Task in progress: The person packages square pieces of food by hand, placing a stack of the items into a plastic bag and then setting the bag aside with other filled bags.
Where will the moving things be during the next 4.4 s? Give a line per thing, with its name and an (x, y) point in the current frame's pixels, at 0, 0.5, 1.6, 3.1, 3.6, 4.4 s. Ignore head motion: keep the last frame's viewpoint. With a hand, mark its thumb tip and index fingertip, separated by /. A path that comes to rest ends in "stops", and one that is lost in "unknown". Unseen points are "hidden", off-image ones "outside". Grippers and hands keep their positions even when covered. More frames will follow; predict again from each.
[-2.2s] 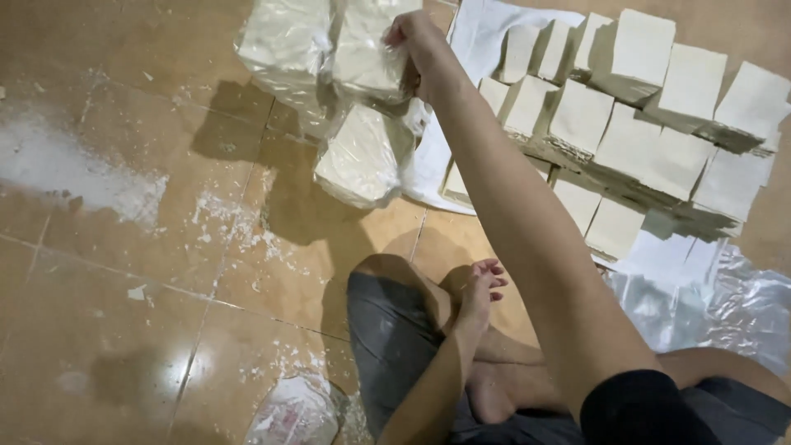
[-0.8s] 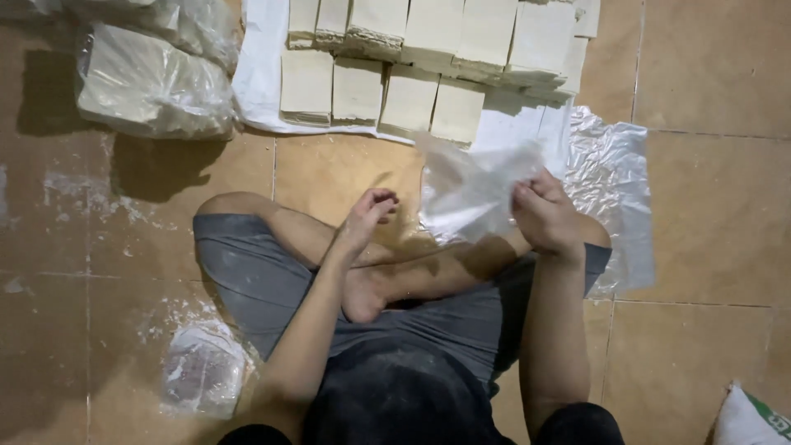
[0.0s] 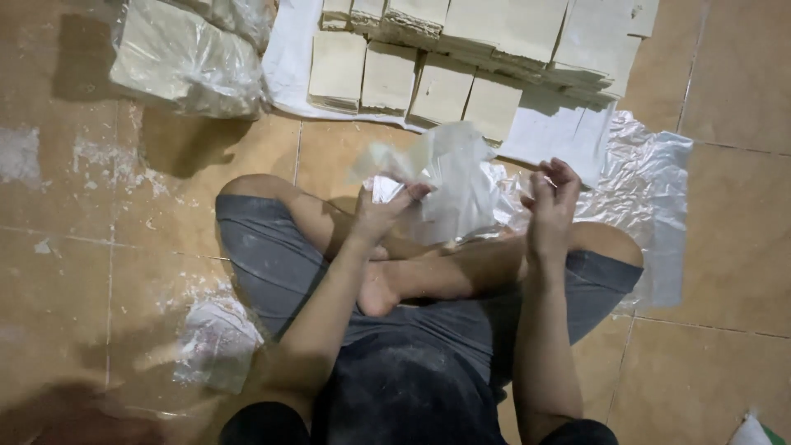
clear plastic bag: (439, 183) (413, 185) (437, 188) (386, 201) (372, 198) (394, 181)
stack of pale dough squares: (492, 109) (492, 109) (492, 109) (492, 109) (485, 114) (539, 159)
left hand: (433, 188)/(416, 191) (402, 199)/(411, 189) (385, 193)/(373, 207) (334, 207)/(325, 215) (338, 207)/(330, 206) (362, 207)/(386, 165)
right hand: (533, 175)/(548, 161) (433, 188)/(446, 169) (489, 192)/(491, 182) (444, 188)/(444, 180) (482, 97)/(497, 105) (506, 187)/(544, 187)

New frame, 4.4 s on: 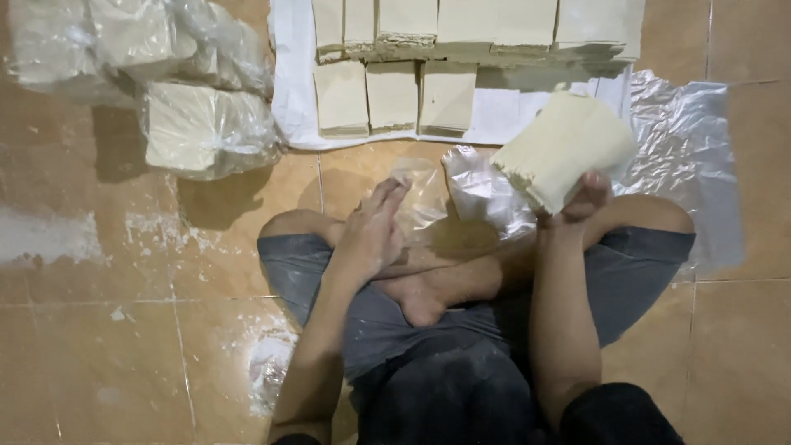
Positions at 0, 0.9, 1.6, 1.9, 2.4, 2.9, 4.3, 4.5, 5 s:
clear plastic bag: (418, 204) (442, 218) (416, 191) (418, 192) (424, 203) (430, 202) (423, 200) (419, 203) (422, 215)
stack of pale dough squares: (565, 148) (421, 209) (415, 199) (418, 202) (424, 211) (431, 210) (424, 205) (419, 206) (423, 223)
left hand: (392, 228)/(408, 183) (471, 247)/(485, 250) (410, 128)/(409, 128) (415, 138)/(414, 122) (430, 180)/(429, 158) (428, 181)/(431, 145) (421, 172)/(415, 172) (415, 168)/(409, 176) (430, 196)/(433, 193)
right hand: (535, 180)/(576, 175) (424, 246)/(422, 216) (481, 178)/(490, 179) (440, 189)/(435, 163) (434, 172)/(433, 172) (438, 172)/(435, 159) (429, 169)/(439, 177) (442, 193)/(451, 201) (442, 200)/(443, 203)

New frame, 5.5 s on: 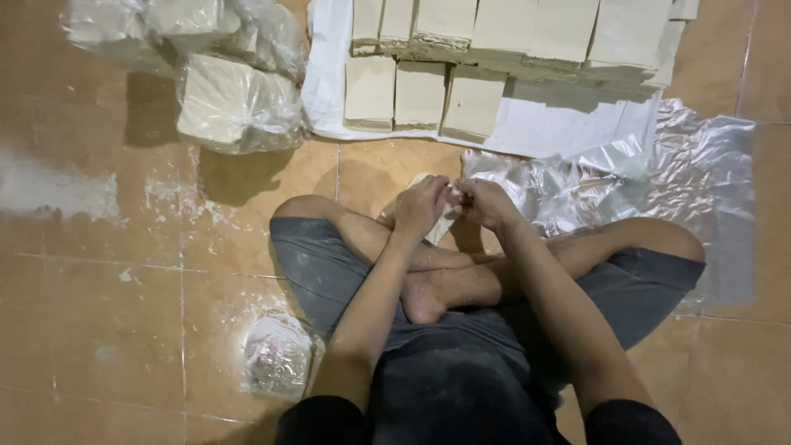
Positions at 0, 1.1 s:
left hand: (445, 189)/(448, 183) (404, 182)/(390, 171)
right hand: (453, 182)/(455, 186) (416, 207)/(445, 177)

